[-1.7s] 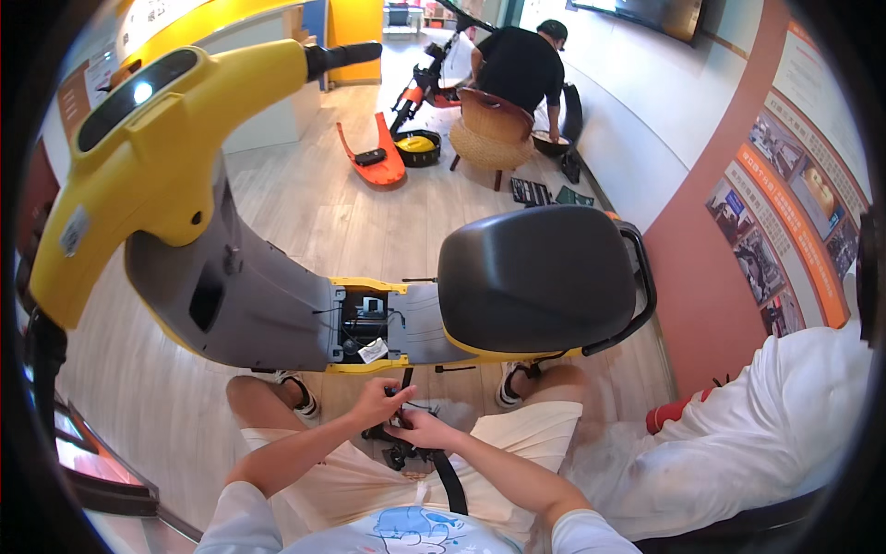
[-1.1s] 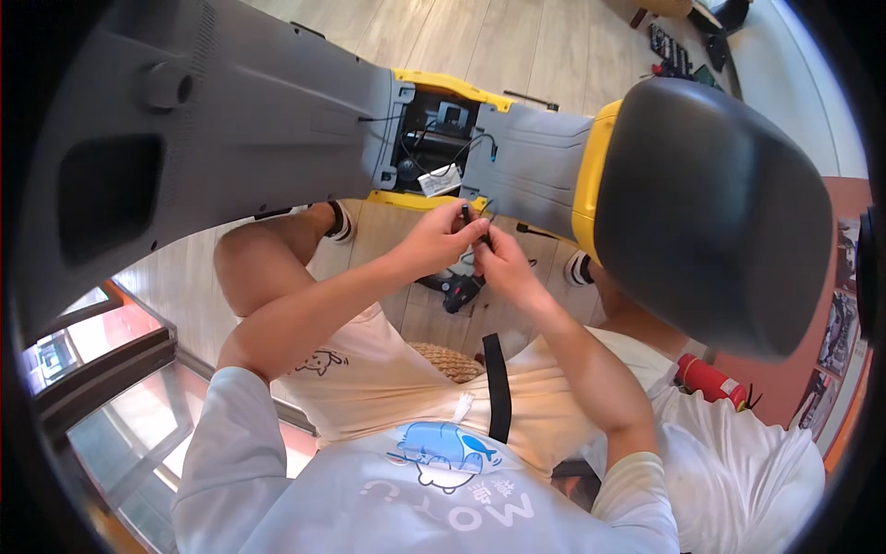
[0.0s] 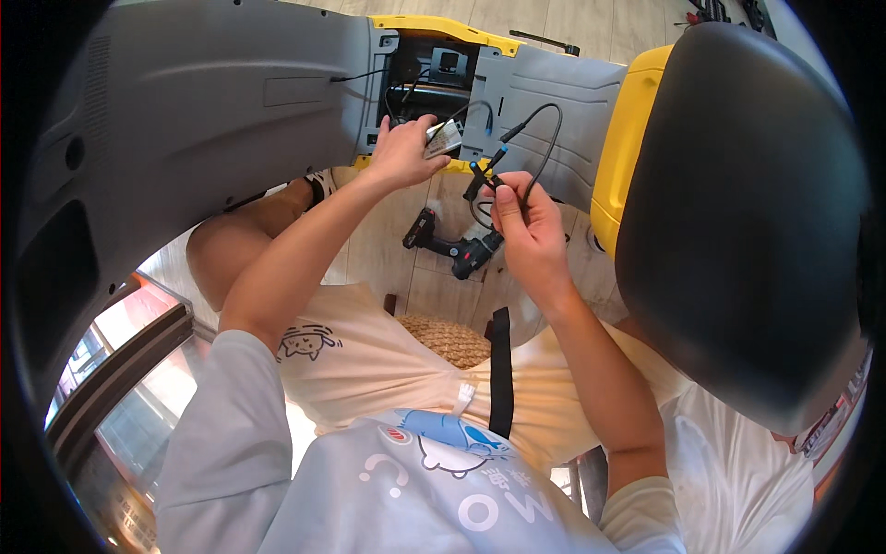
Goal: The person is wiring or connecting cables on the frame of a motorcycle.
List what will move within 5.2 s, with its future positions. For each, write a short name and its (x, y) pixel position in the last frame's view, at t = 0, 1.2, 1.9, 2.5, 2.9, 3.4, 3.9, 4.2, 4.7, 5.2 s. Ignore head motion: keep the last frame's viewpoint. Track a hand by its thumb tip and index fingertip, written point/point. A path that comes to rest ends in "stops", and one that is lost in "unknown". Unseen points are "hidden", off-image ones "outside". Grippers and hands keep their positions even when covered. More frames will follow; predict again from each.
black wiring harness with colored connectors: (501, 187) (474, 204) (478, 210) (471, 212) (471, 214) (485, 216) (480, 209) (487, 210) (491, 214) (484, 219)
black scooter cable with blue plug: (473, 105) (400, 164) (427, 181) (436, 179) (439, 182) (446, 188) (444, 185) (445, 189) (451, 190) (458, 187)
left hand: (448, 153)/(432, 116) (415, 182)/(407, 187) (432, 191)/(435, 208) (433, 188)/(455, 204) (430, 187)/(458, 201) (445, 188)/(425, 213) (451, 180)/(415, 206) (455, 176)/(430, 210) (461, 176)/(430, 203) (460, 169)/(443, 194)
right hand: (498, 187)/(487, 194) (489, 210)/(470, 199) (483, 216)/(464, 206) (484, 211)/(465, 206) (483, 212)/(462, 209) (506, 203)/(485, 197) (483, 200)/(475, 195) (491, 205)/(499, 210) (490, 203)/(494, 209) (487, 197)/(484, 212)

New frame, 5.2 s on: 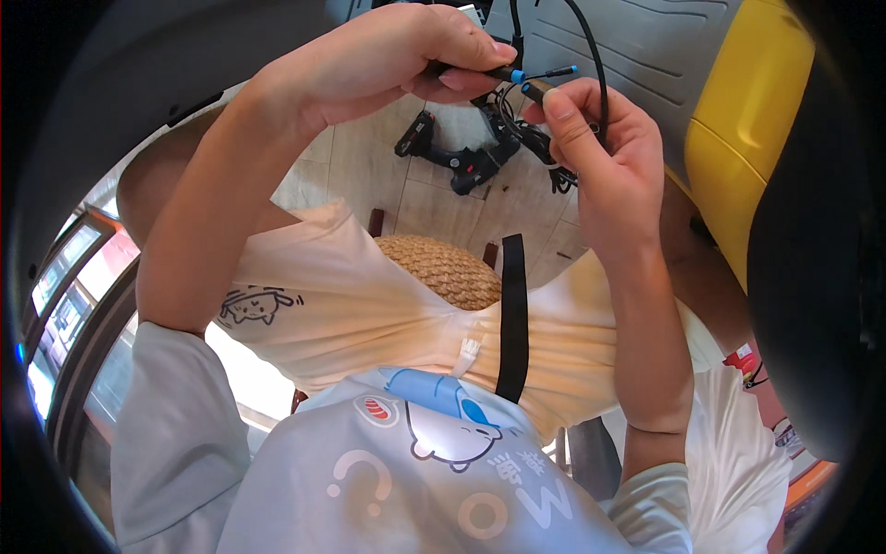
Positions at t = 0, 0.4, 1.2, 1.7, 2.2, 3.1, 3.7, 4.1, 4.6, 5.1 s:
black wiring harness with colored connectors: (537, 125) (531, 125) (533, 122) (539, 115) (540, 115) (529, 158) (571, 147) (558, 126) (554, 109) (564, 118)
black scooter cable with blue plug: (498, 72) (500, 78) (502, 79) (503, 89) (506, 88) hidden hidden hidden hidden (409, 44)
left hand: (507, 45)/(473, 79) (505, 52)/(472, 84) (512, 56)/(475, 83) (507, 64)/(478, 80) (519, 78)/(480, 90) (507, 81)/(483, 49) (537, 93)/(539, 92) (539, 100)/(548, 88) (492, 41)/(507, 27) (478, 88)/(491, 79)
right hand: (548, 92)/(536, 114) (548, 92)/(536, 114) (549, 92)/(540, 115) (537, 101)/(544, 116) (539, 104)/(545, 115) (509, 209)/(520, 214) (605, 144)/(598, 145) (568, 92)/(565, 85) (560, 91)/(555, 92) (577, 73)/(569, 83)

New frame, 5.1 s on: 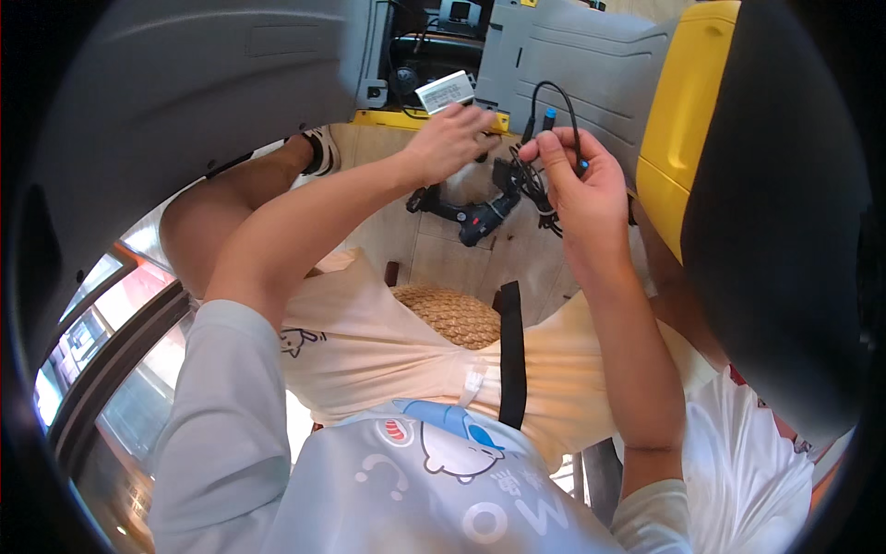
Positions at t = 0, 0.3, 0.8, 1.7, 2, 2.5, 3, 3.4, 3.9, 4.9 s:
black wiring harness with colored connectors: (537, 173) (535, 174) (499, 164) (505, 172) (504, 191) (495, 195) (498, 197) (517, 190) (507, 214) (423, 148)
black scooter cable with blue plug: (413, 111) (427, 124) (440, 142) (464, 154) (429, 117) (417, 128) (450, 157) (466, 166) (429, 154) hidden
left hand: (475, 148)/(486, 138) (473, 163)/(476, 160) (458, 151)/(461, 136) (477, 166)/(483, 154) (458, 133)/(464, 121) (475, 116)/(466, 167) (498, 164)/(490, 191) (506, 191)/(523, 174) (504, 240)/(502, 196) (394, 84)/(429, 93)
right hand: (544, 133)/(540, 142) (547, 136)/(541, 143) (494, 173)/(503, 164) (496, 185)/(504, 173) (548, 155)/(530, 174) (552, 139)/(518, 159) (496, 161)/(484, 146) (540, 140)/(524, 144) (604, 125)/(574, 147) (518, 126)/(504, 125)

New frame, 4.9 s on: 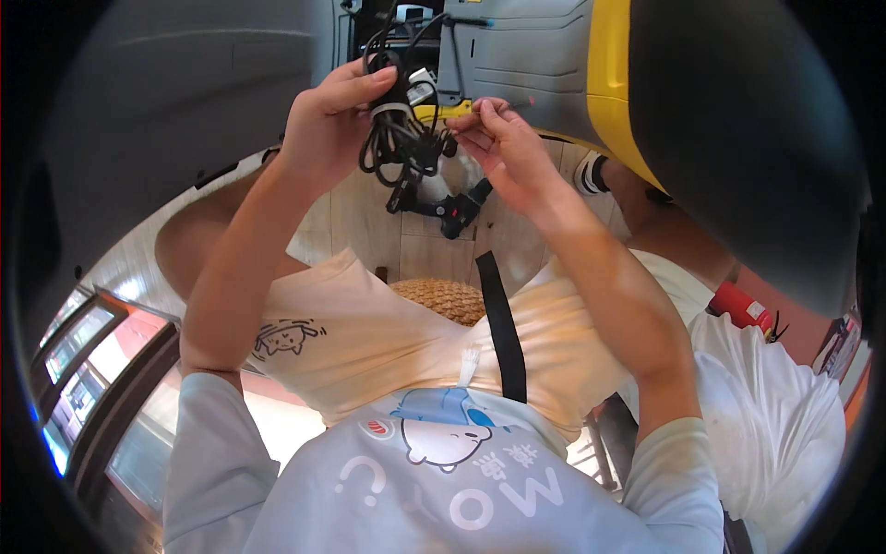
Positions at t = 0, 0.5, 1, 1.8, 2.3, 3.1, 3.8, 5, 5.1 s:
black wiring harness with colored connectors: (399, 127) (320, 97) (323, 89) (376, 136) (408, 132) (452, 98) (467, 90) (458, 131) (456, 130)
black scooter cable with blue plug: hidden hidden hidden hidden (362, 64) (369, 84) (410, 105) (425, 118) (423, 115)
left hand: (371, 64)/(401, 71) (275, 38)/(288, 95) (277, 34)/(286, 93) (367, 138)/(352, 144) (366, 163)/(357, 153) (379, 131)/(397, 78) (400, 129)/(435, 95) (416, 112)/(435, 109) (415, 112)/(431, 106)
right hand: (480, 103)/(468, 105) (465, 134)/(451, 127) (465, 119)/(454, 123) (475, 96)/(447, 117) (463, 114)/(444, 111) (499, 97)/(488, 86) (479, 118)/(480, 96) (470, 136)/(473, 119) (469, 138)/(472, 121)

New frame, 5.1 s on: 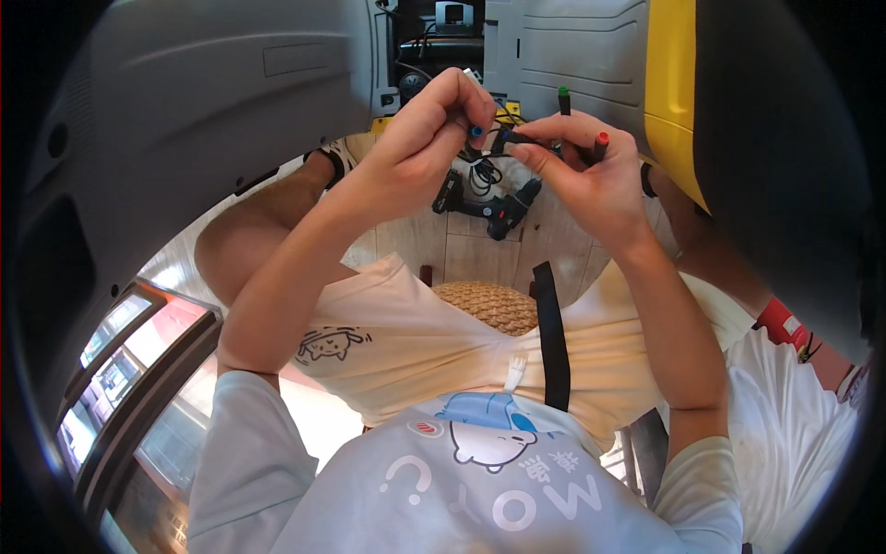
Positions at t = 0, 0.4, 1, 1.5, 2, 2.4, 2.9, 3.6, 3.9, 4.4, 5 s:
black wiring harness with colored connectors: (505, 145) (509, 149) (528, 162) (505, 171) (501, 156) (482, 153) (482, 155) (485, 154) (487, 152) (501, 150) (525, 149)
black scooter cable with blue plug: (471, 130) (467, 144) (460, 155) (456, 161) (396, 155) (385, 153) (371, 150) (419, 109) (448, 112) (490, 106) (506, 119)
left hand: (462, 125)/(479, 121) (481, 131)/(494, 125) (486, 147)/(508, 127) (465, 143)/(467, 129) (464, 135)/(454, 131) (443, 95)/(407, 102) (427, 55)/(418, 97) (461, 129)/(474, 119) (446, 116)/(461, 103) (478, 99)/(494, 99) (501, 110)/(517, 124)
right hand: (519, 154)/(522, 136) (523, 150)/(528, 132) (550, 148)/(550, 131) (557, 160)/(554, 145) (540, 142)/(546, 137) (527, 147)/(533, 141) (516, 149)/(519, 141) (518, 145)/(522, 137) (520, 142)/(524, 131) (529, 144)/(535, 128) (539, 145)/(543, 125)

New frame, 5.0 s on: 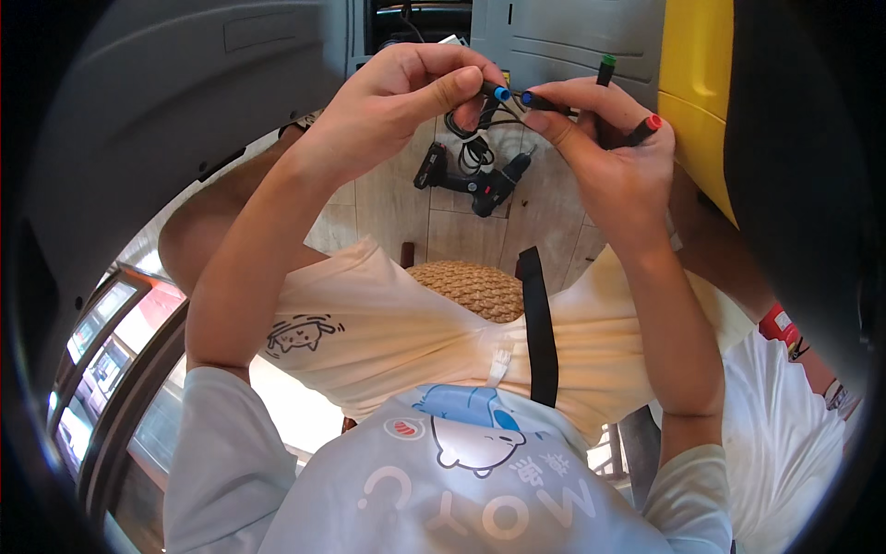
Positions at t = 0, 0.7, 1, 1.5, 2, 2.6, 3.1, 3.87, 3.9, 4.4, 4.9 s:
black wiring harness with colored connectors: (512, 122) (507, 124) (509, 126) (515, 129) (516, 127) (513, 125) (515, 127) (524, 133) (524, 133) (519, 135) (528, 133)
black scooter cable with blue plug: (490, 87) (471, 99) (478, 110) (483, 111) (486, 111) (484, 111) (487, 115) (490, 119) (490, 120) (477, 108) (488, 127)
left hand: (483, 76)/(503, 93) (473, 70)/(480, 106) (475, 82)/(473, 108) (480, 88)/(474, 100) (478, 89)/(474, 95) (476, 88)/(471, 98) (483, 90)/(472, 96) (489, 98)/(478, 98) (490, 98)/(479, 98) (470, 98)/(459, 94) (471, 124)/(458, 118)
right hand: (529, 119)/(534, 95) (530, 131)/(532, 107) (525, 138)/(532, 115) (521, 142)/(528, 119) (523, 141)/(529, 114) (524, 137)/(529, 113) (524, 138)/(527, 117) (521, 141)/(524, 121) (521, 141)/(524, 122) (517, 142)/(525, 121) (521, 149)/(527, 120)

